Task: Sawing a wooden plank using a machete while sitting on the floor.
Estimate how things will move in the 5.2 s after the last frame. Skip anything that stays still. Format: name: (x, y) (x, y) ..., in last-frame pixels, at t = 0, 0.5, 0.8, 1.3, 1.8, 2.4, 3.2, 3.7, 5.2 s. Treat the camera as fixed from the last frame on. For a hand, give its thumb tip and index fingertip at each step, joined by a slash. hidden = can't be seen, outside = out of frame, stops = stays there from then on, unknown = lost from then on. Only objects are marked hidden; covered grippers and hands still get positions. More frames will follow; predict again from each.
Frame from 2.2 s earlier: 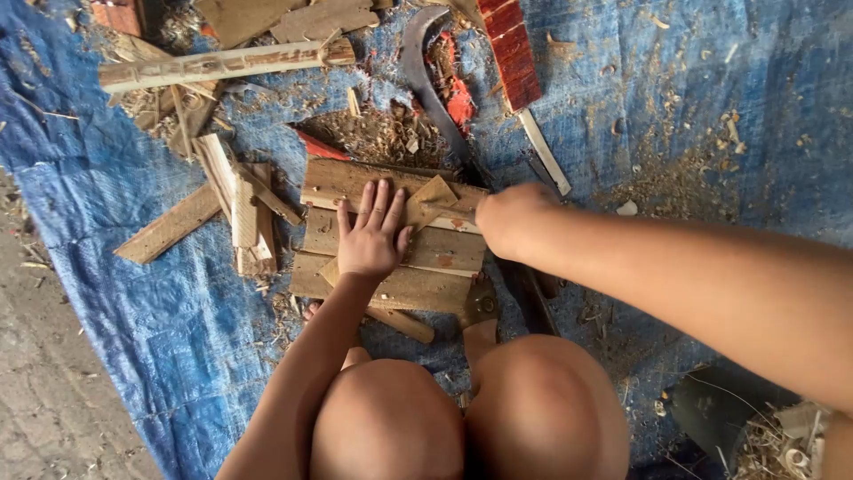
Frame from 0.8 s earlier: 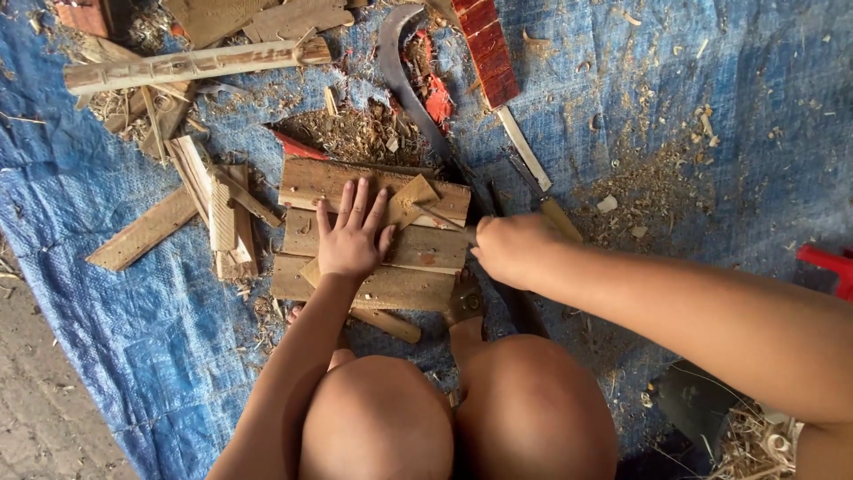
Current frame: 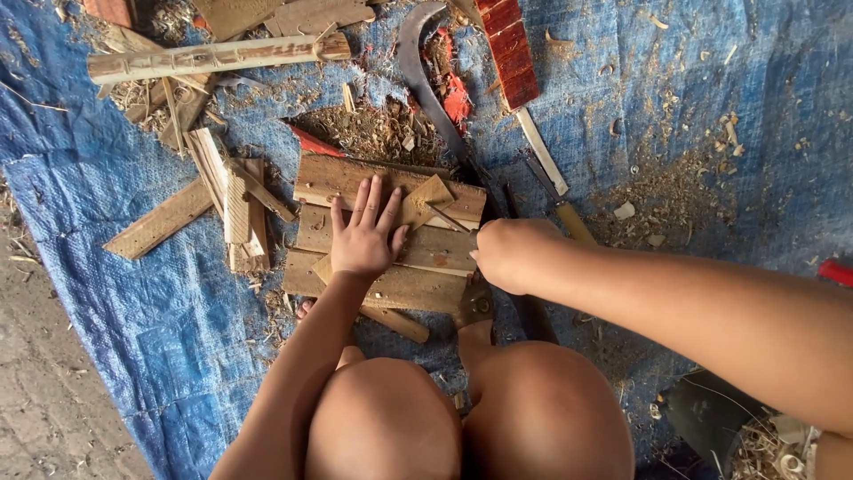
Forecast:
wooden-handled carving tool with thin metal blade: (469, 233) (477, 235) (479, 235) (471, 234) (495, 222) (474, 222) (470, 228) (478, 236) (494, 227)
right hand: (478, 253)/(515, 263) (472, 240)/(507, 268) (487, 246)/(519, 268) (471, 240)/(495, 271) (510, 231)/(532, 226) (479, 233)/(517, 256) (464, 228)/(495, 261) (483, 242)/(513, 272) (516, 252)/(510, 211)

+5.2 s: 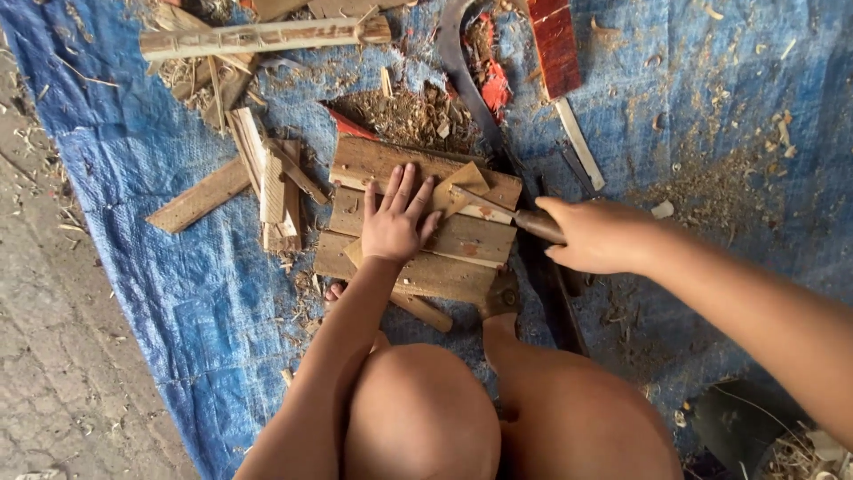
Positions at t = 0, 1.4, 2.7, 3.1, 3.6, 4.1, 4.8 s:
wooden-handled carving tool with thin metal blade: (530, 221) (519, 208) (522, 207) (514, 212) (507, 222) (511, 219) (511, 205)
right hand: (553, 247)/(547, 206) (535, 218)/(542, 205) (526, 198)/(539, 211) (527, 228)/(541, 222) (501, 212)/(526, 248) (510, 213)/(527, 221) (531, 212)/(551, 219)

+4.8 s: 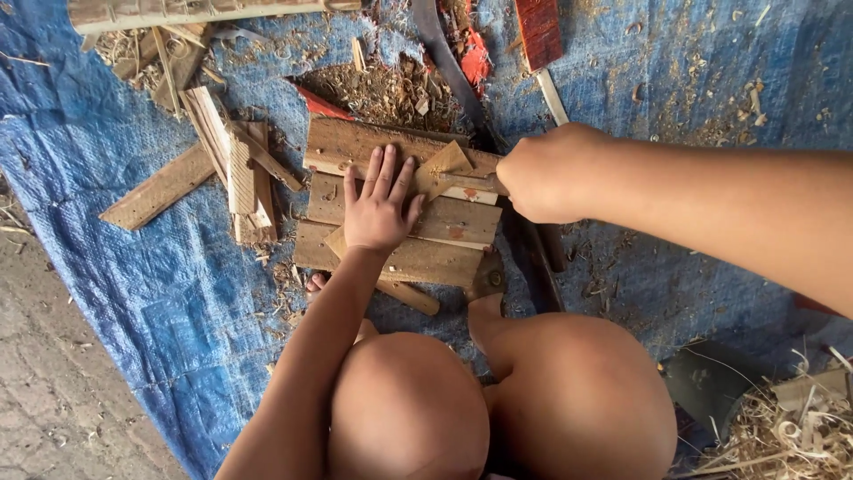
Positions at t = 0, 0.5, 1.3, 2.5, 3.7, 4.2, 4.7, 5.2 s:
wooden-handled carving tool with thin metal blade: (493, 183) (488, 194) (495, 189) (526, 177) (511, 191) (512, 188) (504, 202) (493, 172)
right hand: (515, 189)/(534, 194) (488, 185)/(505, 207) (515, 195)/(536, 206) (567, 190)/(570, 170) (542, 216)/(526, 189) (565, 189)/(527, 180) (531, 227)/(526, 211) (510, 179)/(522, 159)

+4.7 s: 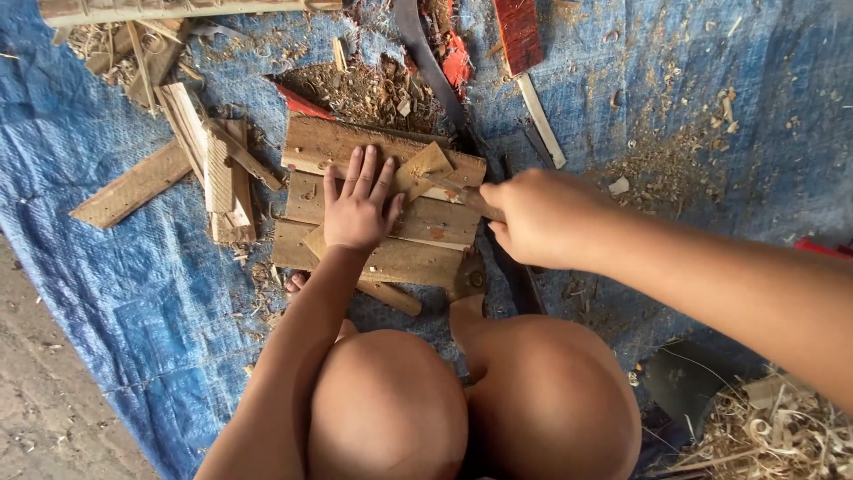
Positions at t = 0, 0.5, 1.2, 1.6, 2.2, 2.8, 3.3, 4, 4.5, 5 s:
wooden-handled carving tool with thin metal blade: (477, 201) (466, 171) (472, 203) (472, 198) (471, 179) (465, 187) (466, 177) (458, 196) (453, 191) (467, 187)
right hand: (502, 226)/(499, 210) (483, 178)/(496, 159) (504, 228)/(488, 198) (492, 223)/(488, 198) (496, 194)/(496, 171) (504, 197)/(472, 187) (484, 178)/(489, 164) (481, 215)/(474, 202) (478, 214)/(485, 209) (510, 199)/(483, 190)

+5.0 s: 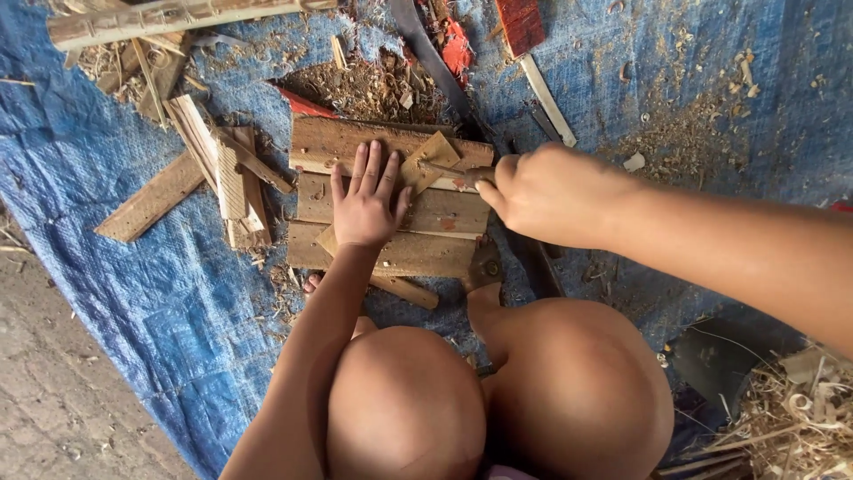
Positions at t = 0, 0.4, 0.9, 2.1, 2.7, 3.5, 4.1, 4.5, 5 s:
wooden-handled carving tool with thin metal blade: (476, 177) (507, 197) (508, 207) (495, 187) (493, 184) (491, 185) (482, 167) (491, 188) (484, 175)
right hand: (520, 187)/(492, 179) (543, 216)/(521, 186) (541, 233)/(524, 200) (546, 197)/(511, 180) (538, 193)/(509, 183) (541, 192)/(507, 182) (501, 174)/(510, 150) (541, 200)/(511, 184) (502, 182)/(504, 161)

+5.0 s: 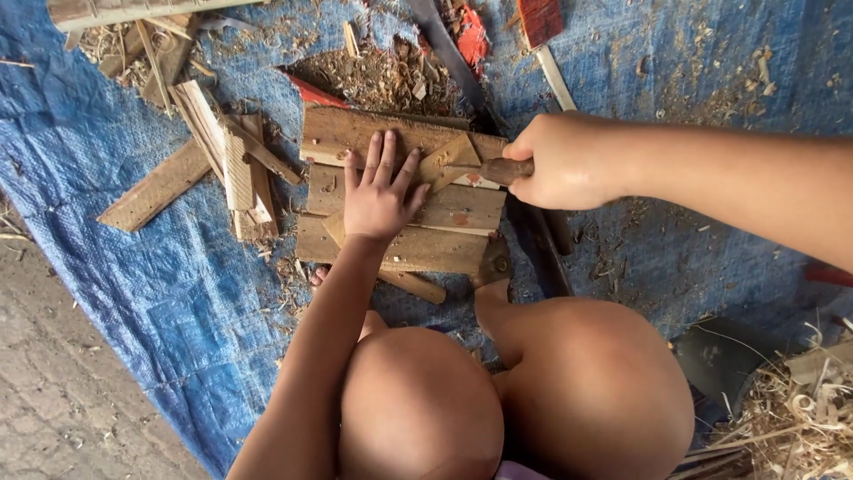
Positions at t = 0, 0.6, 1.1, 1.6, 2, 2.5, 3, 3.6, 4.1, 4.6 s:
wooden-handled carving tool with thin metal blade: (500, 171) (491, 189) (508, 181) (502, 181) (515, 181) (498, 190) (507, 191) (502, 200) (486, 183) (488, 215)
right hand: (520, 178)/(519, 157) (501, 220)/(508, 191) (553, 204)/(531, 177) (552, 191)/(512, 182) (561, 201)/(530, 189) (544, 216)/(514, 196) (555, 213)/(523, 191) (532, 238)/(509, 200) (504, 205)/(510, 172) (518, 249)/(504, 206)

